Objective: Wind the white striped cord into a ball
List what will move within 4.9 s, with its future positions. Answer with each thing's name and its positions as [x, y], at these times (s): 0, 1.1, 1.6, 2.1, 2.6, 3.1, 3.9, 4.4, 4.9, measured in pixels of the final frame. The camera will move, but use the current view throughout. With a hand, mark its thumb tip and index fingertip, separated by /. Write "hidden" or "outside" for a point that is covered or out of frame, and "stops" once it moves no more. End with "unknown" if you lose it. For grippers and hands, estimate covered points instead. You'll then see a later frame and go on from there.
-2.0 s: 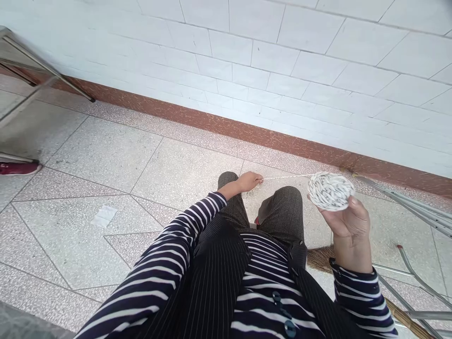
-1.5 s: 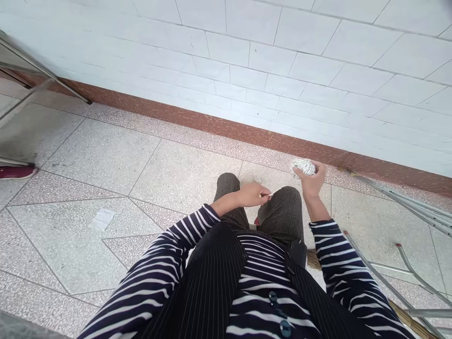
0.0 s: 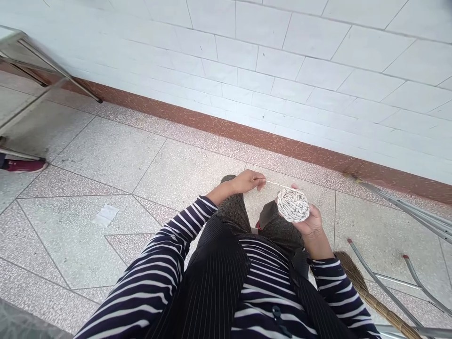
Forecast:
white striped cord ball: [292, 204] [296, 228] [276, 216] [274, 228] [283, 223] [282, 222] [288, 215] [293, 187] [272, 209]
left hand: [266, 183]/[260, 191] [282, 138]/[283, 140] [275, 211]/[281, 203] [261, 190]/[264, 192] [261, 189]/[266, 190] [279, 212]/[283, 211] [261, 200]/[267, 202] [267, 211]/[269, 213] [265, 200]/[265, 204]
right hand: [305, 201]/[292, 188] [314, 229]/[293, 208] [286, 214]/[278, 205] [285, 226]/[274, 214] [295, 225]/[285, 208] [291, 222]/[282, 207] [291, 220]/[289, 201] [288, 188]/[298, 180] [268, 205]/[268, 200]

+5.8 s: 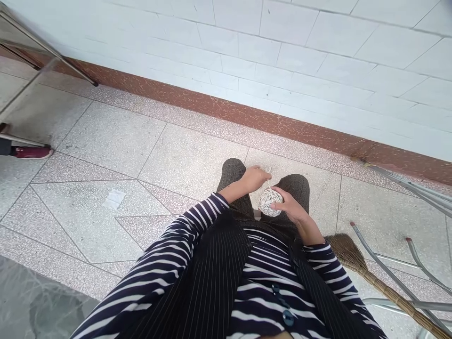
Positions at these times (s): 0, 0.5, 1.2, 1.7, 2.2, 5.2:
white striped cord ball: [270, 202] [298, 207] [333, 221] [314, 200] [307, 199] hidden
left hand: [266, 178]/[269, 181] [265, 169]/[269, 168] [256, 149]/[262, 151] [265, 159]/[271, 152] [277, 182]/[278, 188] unknown
right hand: [269, 205]/[268, 190] [305, 218]/[294, 188] [360, 242]/[325, 198] [323, 208]/[314, 184] [320, 196]/[303, 180] unknown

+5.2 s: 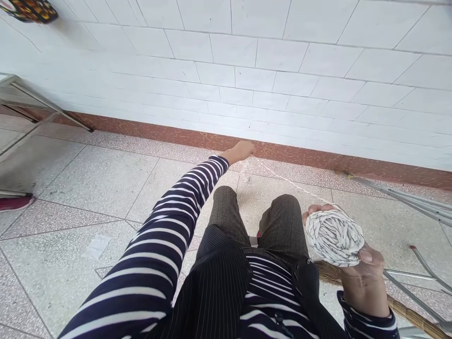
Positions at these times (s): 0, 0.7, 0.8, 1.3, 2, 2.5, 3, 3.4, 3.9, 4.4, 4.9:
white striped cord ball: hidden [295, 216] [295, 216] [294, 231] [284, 219] [282, 217] [286, 196] [287, 188] [270, 212] [275, 217] [284, 219]

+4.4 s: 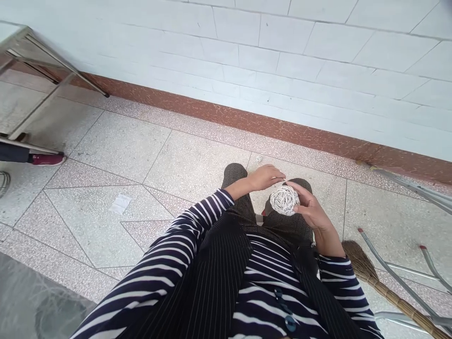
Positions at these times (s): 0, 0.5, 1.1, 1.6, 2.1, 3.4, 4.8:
white striped cord ball: [285, 199] [293, 202] [309, 202] [298, 197] [330, 211] [318, 219] [290, 199]
left hand: [283, 180]/[285, 181] [284, 195]/[289, 191] [273, 180]/[273, 183] [285, 185]/[286, 187] [266, 165]/[267, 169] [260, 160]/[264, 163] [273, 190]/[273, 194]
right hand: [290, 206]/[288, 183] [301, 209]/[296, 188] [318, 208]/[312, 187] [307, 204]/[303, 183] [345, 220]/[331, 190] [334, 226]/[313, 197] [299, 206]/[291, 182]

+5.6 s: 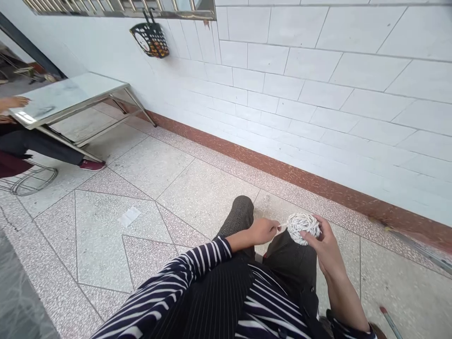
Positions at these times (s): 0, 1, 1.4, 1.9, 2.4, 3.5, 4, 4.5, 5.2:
white striped cord ball: [303, 227] [347, 223] [374, 209] [370, 205] [394, 188] [396, 196] [434, 181] [407, 163] [385, 155]
left hand: [274, 230]/[280, 233] [273, 176]/[279, 180] [274, 189]/[276, 191] [270, 181]/[274, 181] [271, 157]/[274, 161] [265, 142]/[264, 141] [271, 151]/[276, 147] [284, 201]/[283, 198] [291, 201]/[297, 194]
right hand: [299, 231]/[310, 217] [346, 216]/[353, 196] [379, 207]/[376, 192] [378, 204]/[381, 187] [398, 193]/[410, 183] [402, 201]/[413, 194] unknown

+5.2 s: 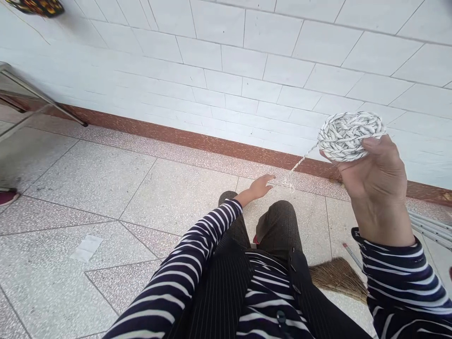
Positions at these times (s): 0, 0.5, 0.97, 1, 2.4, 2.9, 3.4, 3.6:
white striped cord ball: [351, 136] [359, 146] [379, 152] [376, 155] [430, 163] [365, 140] [349, 136] [393, 129]
left hand: [272, 188]/[275, 179] [284, 194]/[285, 185] [275, 183]/[269, 187] [273, 181]/[270, 185] [196, 163]/[197, 168] [251, 171]/[253, 164] [273, 190]/[275, 190] [260, 190]/[260, 196]
right hand: [360, 144]/[368, 132] [378, 153]/[387, 133] [390, 161]/[396, 153] [387, 162]/[392, 156] unknown

